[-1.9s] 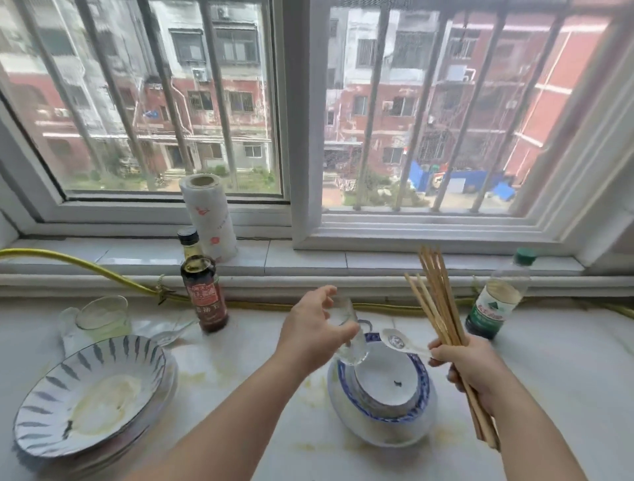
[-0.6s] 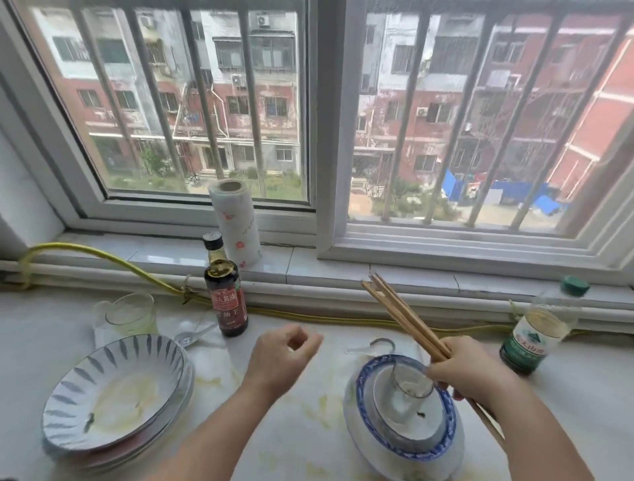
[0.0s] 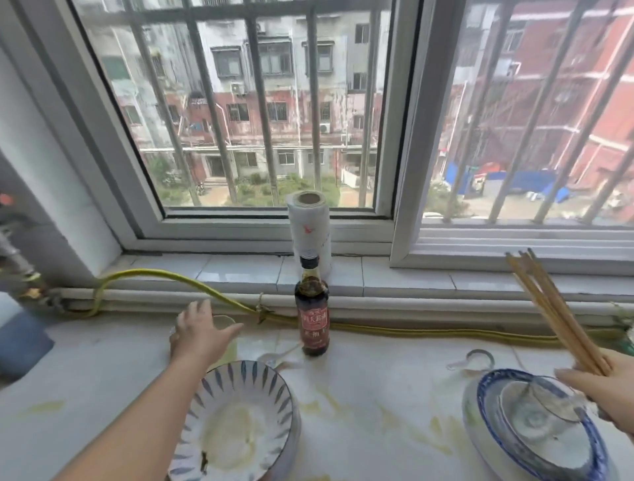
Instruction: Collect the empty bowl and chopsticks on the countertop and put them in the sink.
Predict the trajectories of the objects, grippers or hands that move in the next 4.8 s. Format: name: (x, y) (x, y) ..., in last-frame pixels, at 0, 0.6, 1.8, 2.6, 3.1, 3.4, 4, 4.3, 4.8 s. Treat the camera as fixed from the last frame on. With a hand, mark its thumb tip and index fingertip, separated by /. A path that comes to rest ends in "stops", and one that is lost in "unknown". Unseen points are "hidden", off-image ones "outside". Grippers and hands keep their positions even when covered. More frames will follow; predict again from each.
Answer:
bunch of wooden chopsticks: (584, 347) outside outside outside outside outside outside (621, 443) (566, 421)
clear drinking glass: (540, 409) (540, 409) (608, 399) (570, 412) (570, 412) (570, 412) (570, 412) (566, 414) (522, 413)
green glass cup: (220, 340) (218, 318) (583, 427) (565, 425) (565, 425) (565, 425) (565, 425) (559, 427) (521, 427)
white ceramic spoon with emblem: (550, 412) (550, 412) (616, 397) (577, 410) (577, 410) (577, 410) (577, 410) (573, 413) (527, 411)
stack of dishes with blue-rimmed bowl: (537, 431) (537, 431) (537, 431) (537, 431) (537, 431) (537, 431) (537, 431) (539, 444) (501, 444)
plain white soup spoon: (473, 361) (473, 361) (473, 361) (475, 361) (500, 350) (522, 402) (514, 419) (511, 421) (475, 433)
left hand: (240, 321)/(205, 297) (237, 319)/(198, 299) (623, 454)/(553, 346) (458, 353)/(443, 346) (472, 344)/(486, 347) (535, 402)/(530, 407) (484, 383)/(463, 376) (496, 385)/(465, 378) (459, 396)/(420, 391)
right hand: (559, 389)/(588, 400) (597, 417)/(603, 418) outside (611, 408)/(617, 405) (620, 412)/(621, 407) (600, 402)/(600, 402) (606, 423)/(607, 433) (578, 424)/(578, 432) (536, 407)/(536, 411)

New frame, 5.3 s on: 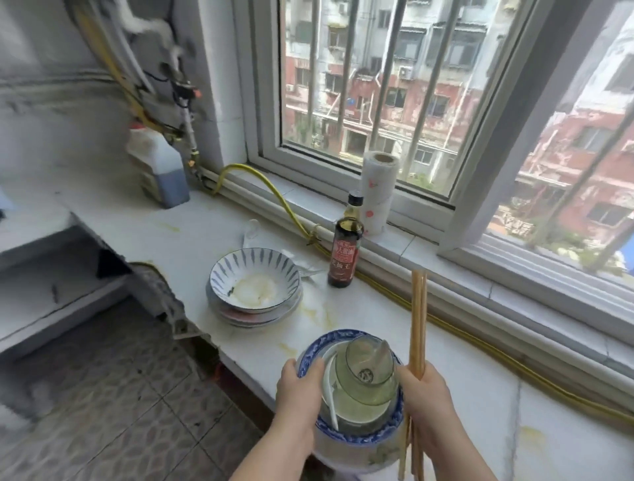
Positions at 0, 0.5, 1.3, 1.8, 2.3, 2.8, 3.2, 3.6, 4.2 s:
bunch of wooden chopsticks: (417, 375) (218, 364) outside outside outside outside outside outside outside
clear drinking glass: (369, 364) (104, 404) outside outside outside outside outside outside outside
green glass cup: (365, 379) (102, 424) outside outside outside outside outside outside outside
white ceramic spoon with emblem: (373, 364) (105, 404) outside outside outside outside outside outside outside
stack of dishes with blue-rimmed bowl: (352, 399) (115, 451) outside outside outside outside outside outside outside
plain white soup spoon: (328, 389) (62, 471) outside outside outside outside outside outside outside
left hand: (319, 355)/(293, 353) (29, 435)/(9, 448) outside outside outside outside outside outside outside
right hand: (390, 363)/(394, 375) (151, 394)/(165, 403) outside outside outside outside outside outside outside

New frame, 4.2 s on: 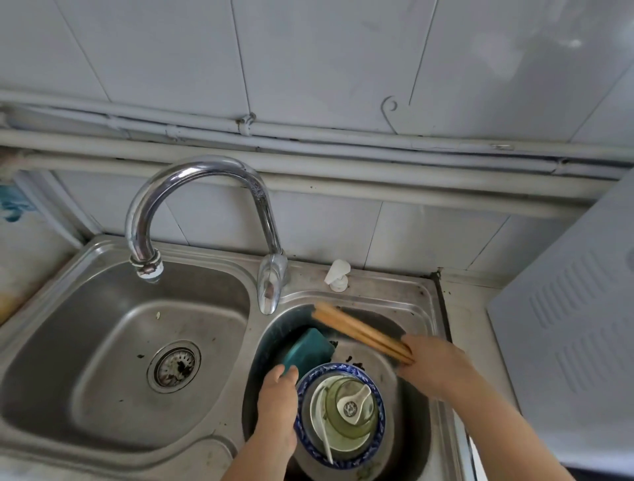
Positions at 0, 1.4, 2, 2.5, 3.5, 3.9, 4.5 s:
bunch of wooden chopsticks: (391, 347) (388, 365) (404, 371) (404, 371) hidden hidden hidden
left hand: (292, 369)/(281, 364) (287, 354)/(290, 360) (373, 386)/(386, 383) outside unknown
right hand: (393, 362)/(396, 360) (368, 356)/(374, 330) outside unknown

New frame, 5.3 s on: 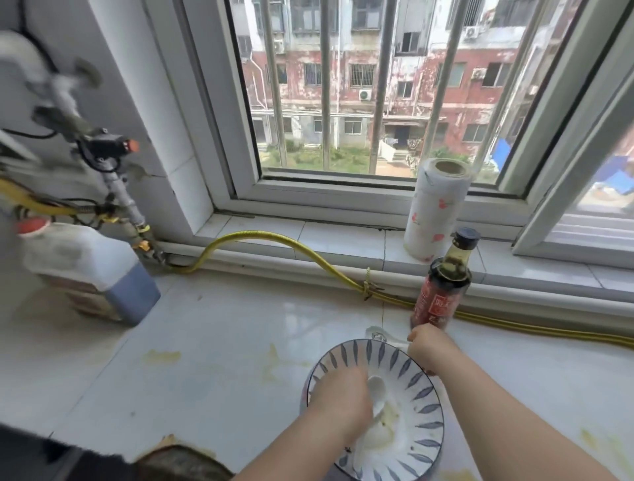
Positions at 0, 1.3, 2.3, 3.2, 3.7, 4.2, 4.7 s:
stack of dishes with leaf-striped bowl: (376, 412) (373, 410) (347, 420) outside hidden hidden hidden
white ceramic soup spoon: (375, 395) (369, 421) (345, 432) outside hidden hidden hidden
white ceramic spoon with emblem: (386, 337) (365, 394) (335, 400) outside hidden hidden hidden
left hand: (350, 392)/(359, 389) (320, 396)/(322, 374) (296, 417)/(296, 413) unknown
right hand: (415, 348)/(409, 345) (431, 390)/(437, 387) (383, 388)/(377, 396) outside unknown

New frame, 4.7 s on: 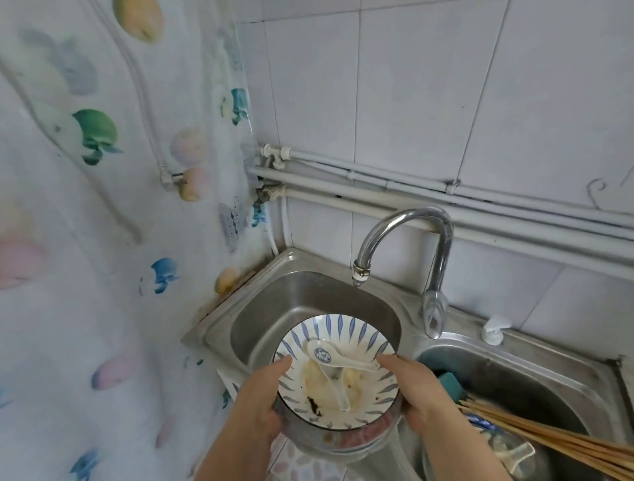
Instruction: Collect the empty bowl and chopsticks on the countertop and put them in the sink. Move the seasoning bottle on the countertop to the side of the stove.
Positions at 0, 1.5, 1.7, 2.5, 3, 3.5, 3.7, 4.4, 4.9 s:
stack of dishes with leaf-striped bowl: (337, 375) (320, 360) (320, 360) (327, 344) (327, 344) hidden hidden hidden hidden
white ceramic soup spoon: (336, 382) (319, 360) (318, 361) hidden hidden hidden hidden hidden hidden
white ceramic spoon with emblem: (334, 357) (328, 344) (328, 345) hidden hidden hidden hidden hidden hidden
left hand: (297, 361)/(306, 364) (302, 339)/(307, 342) (302, 340)/(307, 341) (357, 307)/(362, 322) outside unknown
right hand: (376, 362)/(367, 359) (345, 355)/(342, 360) (345, 357)/(345, 363) (408, 350)/(407, 352) outside unknown

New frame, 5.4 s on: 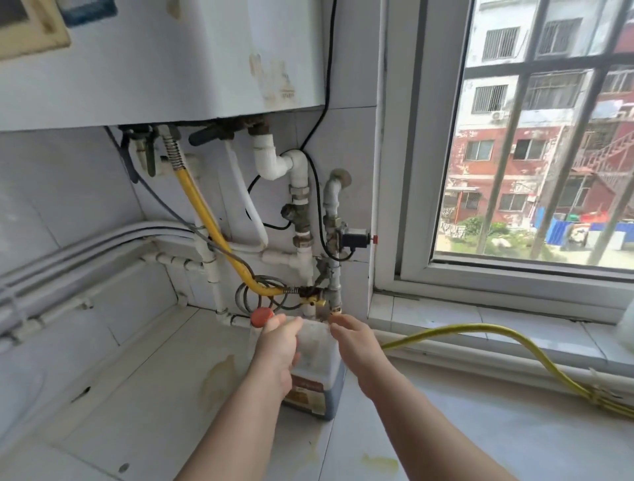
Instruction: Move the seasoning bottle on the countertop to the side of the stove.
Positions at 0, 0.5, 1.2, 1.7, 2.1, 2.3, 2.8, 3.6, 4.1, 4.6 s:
large plastic jug with red cap: (305, 365) (327, 395) (600, 469) outside outside outside outside hidden hidden hidden
left hand: (297, 317)/(289, 311) (343, 329)/(335, 318) outside outside outside outside outside unknown
right hand: (329, 324)/(323, 315) (356, 350)/(338, 346) outside outside outside outside outside unknown

